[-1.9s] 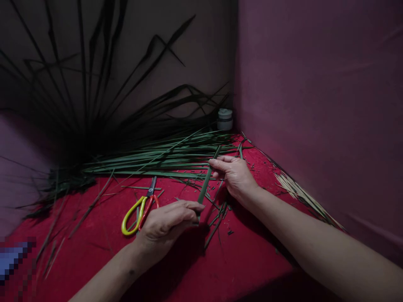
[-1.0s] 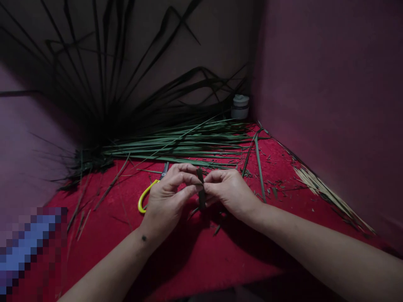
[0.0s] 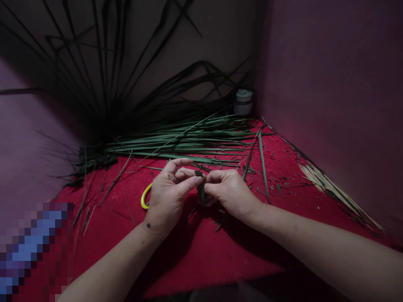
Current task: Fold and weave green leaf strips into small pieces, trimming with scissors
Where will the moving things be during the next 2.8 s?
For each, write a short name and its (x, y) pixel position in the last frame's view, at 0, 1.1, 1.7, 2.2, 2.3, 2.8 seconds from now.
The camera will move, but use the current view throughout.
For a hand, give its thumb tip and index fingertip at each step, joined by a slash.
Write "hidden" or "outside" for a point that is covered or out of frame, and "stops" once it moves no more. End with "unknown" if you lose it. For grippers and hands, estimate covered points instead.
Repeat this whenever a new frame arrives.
green leaf strip: (201, 188) (194, 179) (194, 171) (191, 177) stops
left hand: (202, 177)/(192, 162) (186, 165)/(177, 156) (201, 177)/(201, 170) (191, 171)/(190, 180) (190, 171)/(187, 181) (189, 171)/(187, 180)
right hand: (204, 190)/(202, 193) (196, 194)/(196, 196) (195, 190)/(198, 190) (196, 195)/(199, 196) stops

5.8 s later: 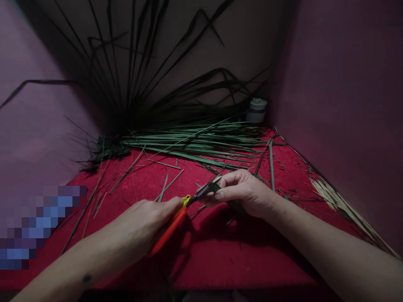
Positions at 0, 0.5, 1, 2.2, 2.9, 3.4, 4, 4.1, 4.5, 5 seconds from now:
scissors with red and yellow handles: hidden hidden hidden (164, 183) (164, 183) (168, 184) (162, 194) (164, 189) (189, 195) (200, 201)
green leaf strip: (220, 187) (221, 189) (230, 175) (223, 162) (214, 176) (226, 183) (228, 182) (229, 181) (240, 177) (246, 173)
right hand: (216, 198)/(220, 199) (215, 191)/(215, 192) (228, 163)/(228, 164) (234, 157)/(240, 159) (215, 185)/(211, 189) (217, 186)/(222, 188) (220, 181)/(225, 181) (221, 179)/(227, 178) (231, 170)/(239, 170) (242, 164)/(246, 166)

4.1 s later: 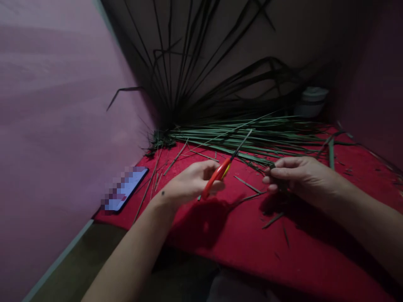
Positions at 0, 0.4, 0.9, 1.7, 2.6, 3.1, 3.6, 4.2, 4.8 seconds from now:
scissors with red and yellow handles: (222, 171) (251, 177) (254, 186) (253, 186) (254, 186) (251, 189) (225, 173) (206, 162) (202, 164)
green leaf strip: (277, 174) (291, 171) (302, 168) (299, 169) (299, 171) (304, 171) (296, 169) (283, 169) (274, 169)
left hand: (229, 187)/(222, 183) (255, 199)/(257, 196) (254, 204)/(267, 207) (255, 204)/(265, 205) (254, 203)/(271, 205) (254, 205)/(266, 214) unknown
right hand: (268, 171)/(273, 172) (281, 163)/(290, 165) (298, 157)/(301, 160) (295, 157)/(296, 157) (291, 164)/(297, 165) (292, 162)/(300, 165) (290, 153)/(290, 156) (282, 151)/(285, 149) (276, 156)/(282, 159)

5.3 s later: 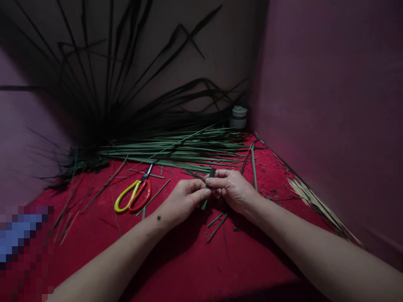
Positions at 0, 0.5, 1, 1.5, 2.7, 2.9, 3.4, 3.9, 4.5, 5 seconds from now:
green leaf strip: (208, 189) (209, 188) (209, 184) (210, 185) (209, 179) (210, 182) (205, 177) (208, 176) (203, 178) (209, 177)
left hand: (213, 191)/(207, 199) (211, 192)/(208, 202) (211, 192)/(212, 198) (213, 196)/(203, 203) (210, 194)/(205, 200) (212, 195)/(202, 202) (207, 189)/(199, 198) (208, 191)/(203, 199) (193, 186)/(193, 191) (202, 189)/(201, 190)
right hand: (206, 179)/(213, 182) (208, 179)/(216, 180) (205, 184)/(209, 182) (209, 174)/(217, 179) (203, 185)/(210, 189) (208, 177)/(218, 182) (219, 162)/(220, 167) (206, 180)/(210, 183) (201, 183)/(202, 183) (205, 176)/(204, 188)

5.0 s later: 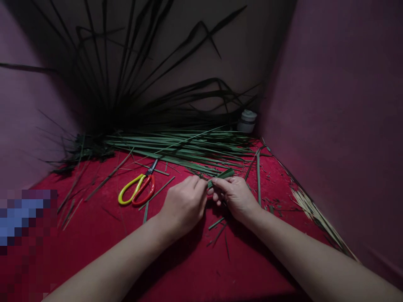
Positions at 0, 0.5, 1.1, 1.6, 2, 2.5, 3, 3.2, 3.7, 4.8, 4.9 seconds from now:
green leaf strip: (215, 180) (216, 180) (213, 179) (208, 190) (207, 190) (208, 193) (199, 192) (202, 190) (199, 185) (161, 158) (161, 159)
green leaf strip: hidden hidden hidden (208, 174) (199, 173) (188, 171) (188, 171) (188, 171) (188, 171) (171, 187) (171, 188)
left hand: (208, 191)/(206, 192) (208, 187)/(204, 196) (209, 189)/(204, 197) (205, 182)/(204, 194) (175, 174)/(172, 179) (206, 184)/(208, 188) (207, 188)/(202, 190) (206, 186)/(201, 191) (203, 182)/(199, 186) (166, 158)/(162, 159) (166, 158)/(162, 159)
right hand: (211, 178)/(210, 191) (210, 180)/(209, 193) (216, 174)/(216, 180) (213, 177)/(212, 184) (213, 177)/(215, 184) (211, 180)/(214, 188) (224, 168)/(219, 169) (216, 186)/(205, 176) (207, 195)/(195, 185) (177, 182)/(178, 184) (177, 184)/(178, 186)

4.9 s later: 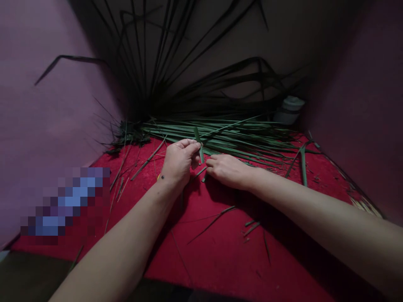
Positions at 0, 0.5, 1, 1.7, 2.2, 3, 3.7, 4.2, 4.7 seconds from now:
green leaf strip: (199, 146) (199, 146) (196, 145) (213, 157) (226, 167) (223, 170) (230, 173) (235, 177) (241, 180)
green leaf strip: (205, 176) hidden hidden (233, 170) (245, 176) (256, 180) (252, 179) (252, 180) (249, 181)
left hand: (204, 146)/(200, 147) (203, 145)/(200, 146) (200, 144)/(197, 144) (217, 156)/(211, 160) (230, 165)/(223, 170) (228, 168)/(224, 164) (236, 172)/(232, 169) (241, 176)/(236, 175) (246, 179)/(240, 179)
right hand: (209, 173)/(210, 175) (213, 165)/(213, 167) (220, 164)/(218, 166) (234, 159)/(231, 164) (250, 168)/(244, 166) (253, 171)/(252, 162) (251, 174)/(250, 153) (249, 176)/(247, 156) (245, 177)/(247, 163)

